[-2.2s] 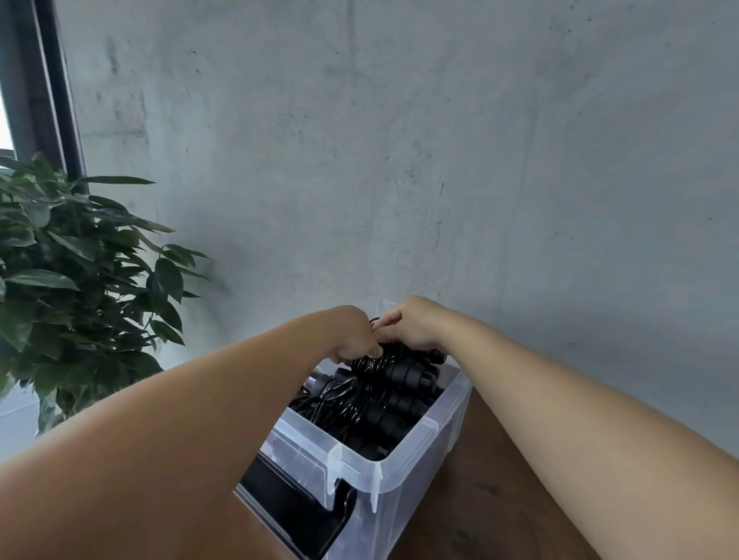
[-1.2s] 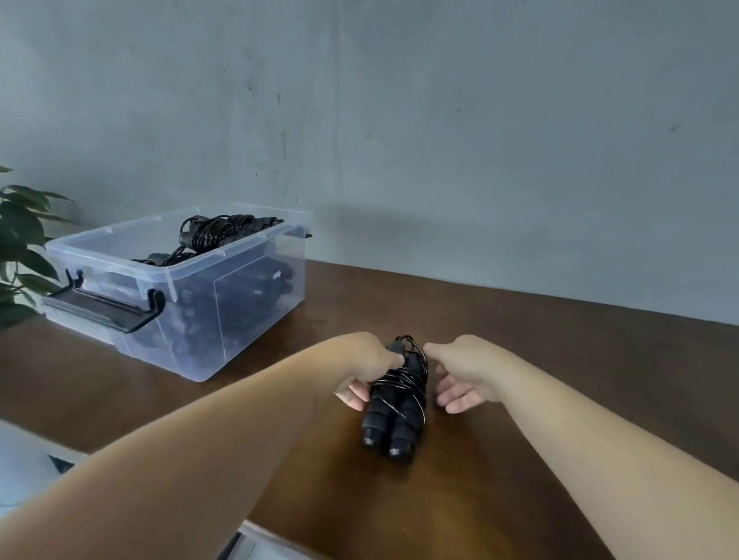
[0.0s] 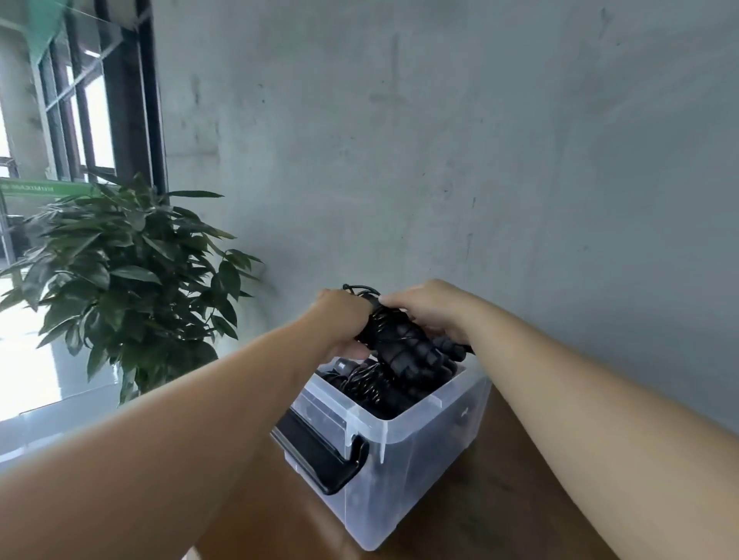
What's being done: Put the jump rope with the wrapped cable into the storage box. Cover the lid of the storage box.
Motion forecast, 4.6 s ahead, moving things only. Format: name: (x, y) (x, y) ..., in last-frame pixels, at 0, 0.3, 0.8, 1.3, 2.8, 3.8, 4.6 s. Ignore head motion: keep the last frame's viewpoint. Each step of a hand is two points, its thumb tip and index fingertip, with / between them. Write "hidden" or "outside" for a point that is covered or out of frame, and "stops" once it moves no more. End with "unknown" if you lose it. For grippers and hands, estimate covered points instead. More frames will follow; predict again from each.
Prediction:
black jump rope with wrapped cable: (402, 344) (393, 359) (401, 359) (387, 352) stops
clear plastic lid with black handle: hidden hidden hidden hidden (317, 386) (317, 386) (354, 412)
left hand: (371, 311)/(365, 314) (357, 332)/(348, 333) (345, 325)/(352, 332) (361, 303)/(349, 324) (261, 298)/(246, 306) (350, 334)/(357, 341) (377, 353)/(379, 356)
right hand: (378, 302)/(388, 314) (371, 321)/(386, 338) (367, 330)/(374, 334) (382, 300)/(394, 314) (278, 296)/(267, 298) (312, 352)/(321, 358) (298, 374)/(299, 382)

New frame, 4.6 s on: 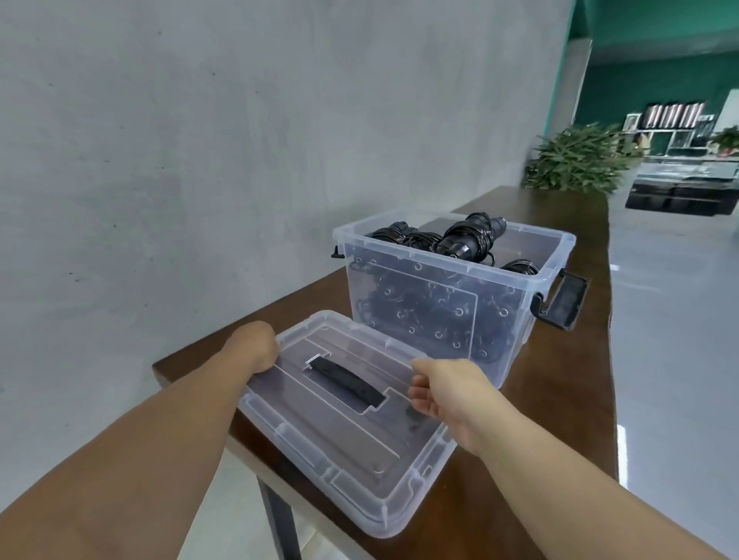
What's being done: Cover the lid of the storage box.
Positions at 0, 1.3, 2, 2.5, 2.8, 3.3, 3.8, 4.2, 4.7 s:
clear plastic lid with black handle: (346, 393) (263, 361) (335, 241) (509, 204) (532, 189) (487, 180) (470, 193) (466, 216) (455, 228)
left hand: (271, 342)/(264, 348) (156, 332)/(154, 344) (200, 242)/(202, 253) (376, 203)/(352, 213) (418, 185)/(382, 198) (400, 171)/(405, 184) (454, 197)/(476, 218) (543, 225)/(553, 240) (546, 231)/(564, 257)
right hand: (414, 367)/(413, 377) (370, 342)/(367, 334) (469, 213)/(477, 172) (598, 189)/(591, 178) (583, 174)/(566, 169) (482, 174)/(467, 173) (419, 184)/(407, 187) (396, 195)/(375, 191) (380, 207)/(362, 208)

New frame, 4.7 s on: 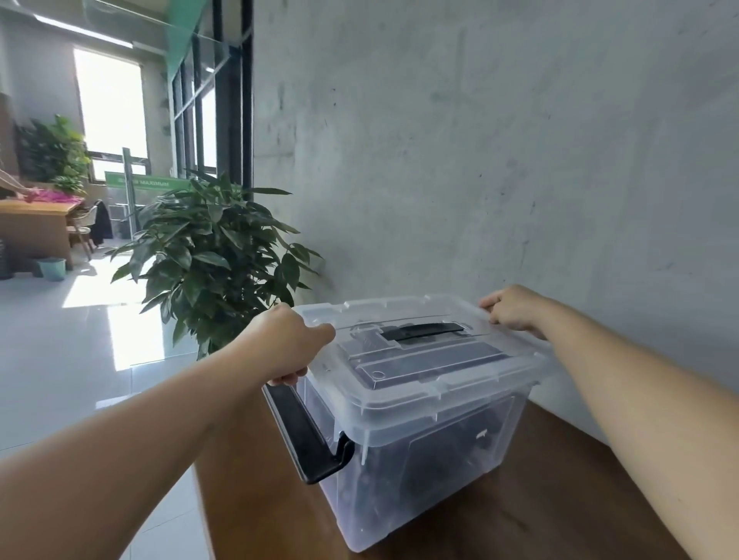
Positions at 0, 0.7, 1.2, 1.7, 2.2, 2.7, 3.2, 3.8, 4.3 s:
left hand: (323, 329)/(299, 352) (327, 330)/(317, 349) (329, 335)/(309, 343) (310, 330)/(310, 320) (320, 303)/(290, 317) (313, 306)/(293, 317) (313, 299)/(290, 336) (331, 324)/(317, 333) (332, 332)/(319, 333)
right hand: (499, 324)/(478, 311) (491, 327)/(467, 315) (490, 331)/(473, 316) (491, 321)/(475, 307) (486, 319)/(479, 307) (481, 320)/(473, 309) (491, 304)/(511, 347) (488, 333)/(499, 350) (491, 340)/(500, 345)

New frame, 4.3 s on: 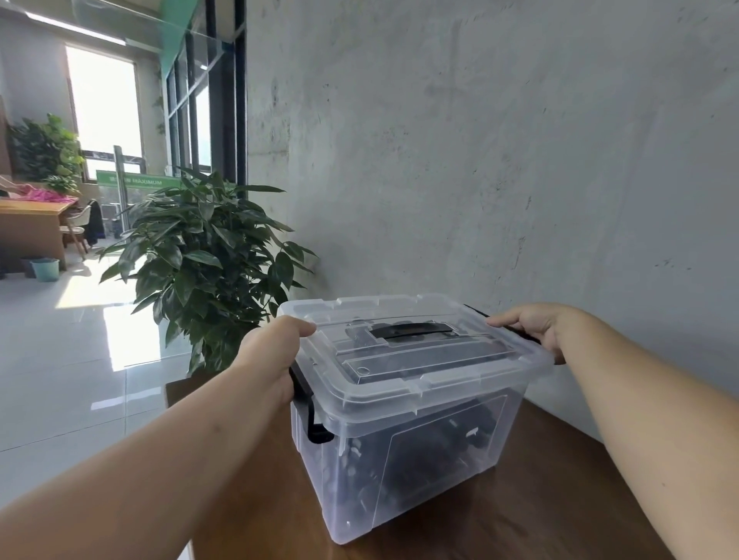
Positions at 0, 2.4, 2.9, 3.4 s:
right hand: (486, 339)/(495, 344) (326, 344)/(319, 331) unknown

